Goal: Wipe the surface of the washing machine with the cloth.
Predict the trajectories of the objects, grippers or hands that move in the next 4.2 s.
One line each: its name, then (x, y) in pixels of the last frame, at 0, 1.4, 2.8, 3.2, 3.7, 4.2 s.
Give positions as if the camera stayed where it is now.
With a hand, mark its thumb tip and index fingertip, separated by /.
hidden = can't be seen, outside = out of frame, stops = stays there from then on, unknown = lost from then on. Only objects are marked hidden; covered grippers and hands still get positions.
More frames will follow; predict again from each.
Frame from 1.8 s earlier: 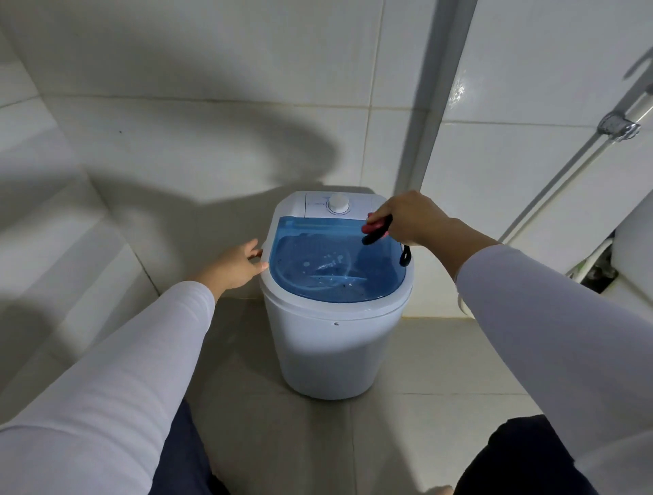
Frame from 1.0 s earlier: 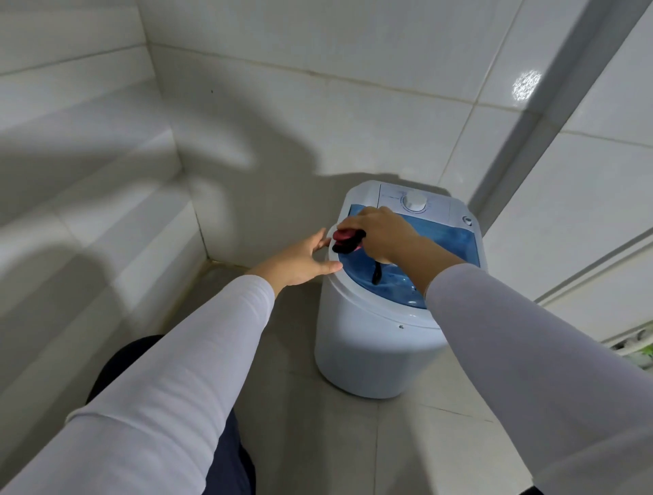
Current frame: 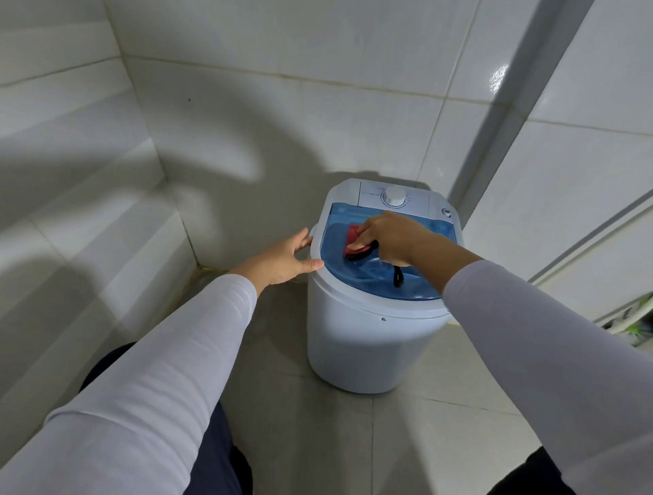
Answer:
red cloth with black trim: (358, 243) (459, 243) (370, 262) (405, 275) (459, 283) (381, 266)
right hand: (380, 249)/(347, 244) (485, 236)/(448, 234) (394, 263)/(357, 258) (427, 280)/(390, 272) (493, 279)/(446, 278) (403, 260)/(364, 253)

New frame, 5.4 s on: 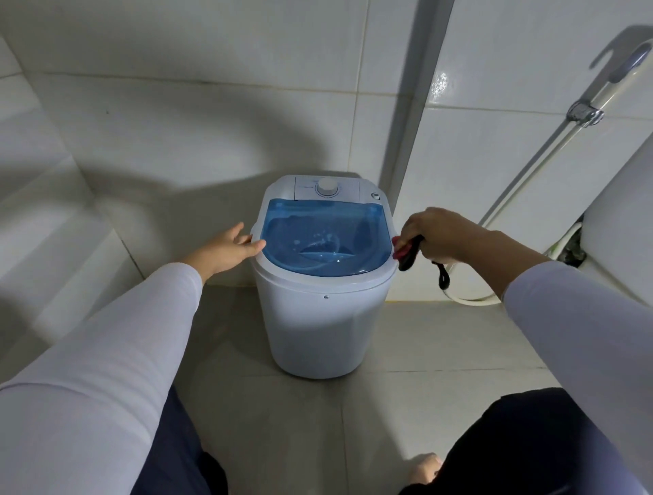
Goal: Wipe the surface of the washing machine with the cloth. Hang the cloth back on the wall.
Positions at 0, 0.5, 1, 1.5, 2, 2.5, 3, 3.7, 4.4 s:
red cloth with black trim: (406, 251) (352, 235) (342, 250) (340, 249) (341, 245) (337, 245) (336, 249) (350, 211) (322, 155)
left hand: (266, 240)/(244, 222) (286, 232)/(272, 203) (283, 233)/(268, 202) (282, 233)/(268, 202) (282, 233)/(266, 203) (282, 234)/(268, 204) (283, 235)/(266, 203) (285, 224)/(274, 202) (298, 118)/(300, 119)
right hand: (427, 236)/(393, 246) (353, 224)/(342, 225) (335, 243)/(329, 236) (329, 252)/(332, 239) (324, 242)/(325, 244) (318, 252)/(313, 246) (315, 248)/(310, 246) (334, 194)/(336, 187) (329, 143)/(320, 130)

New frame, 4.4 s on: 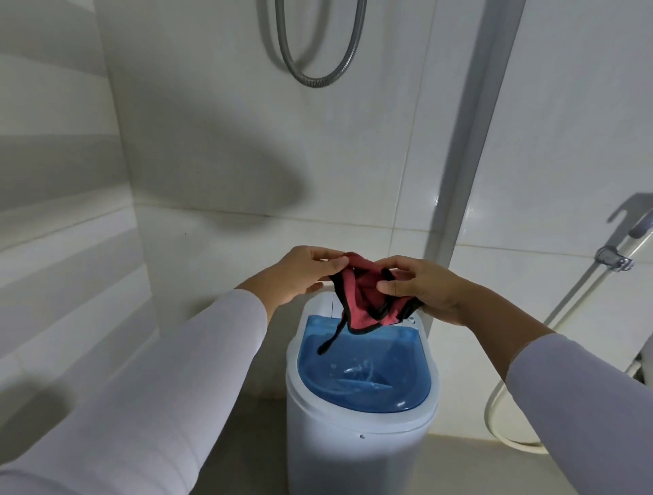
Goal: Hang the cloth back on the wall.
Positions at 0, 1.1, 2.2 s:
red cloth with black trim: (367, 294) (250, 169) outside
left hand: (348, 262)/(349, 260) (240, 158)/(245, 164) outside
right hand: (376, 287)/(367, 273) (266, 153)/(254, 122) outside

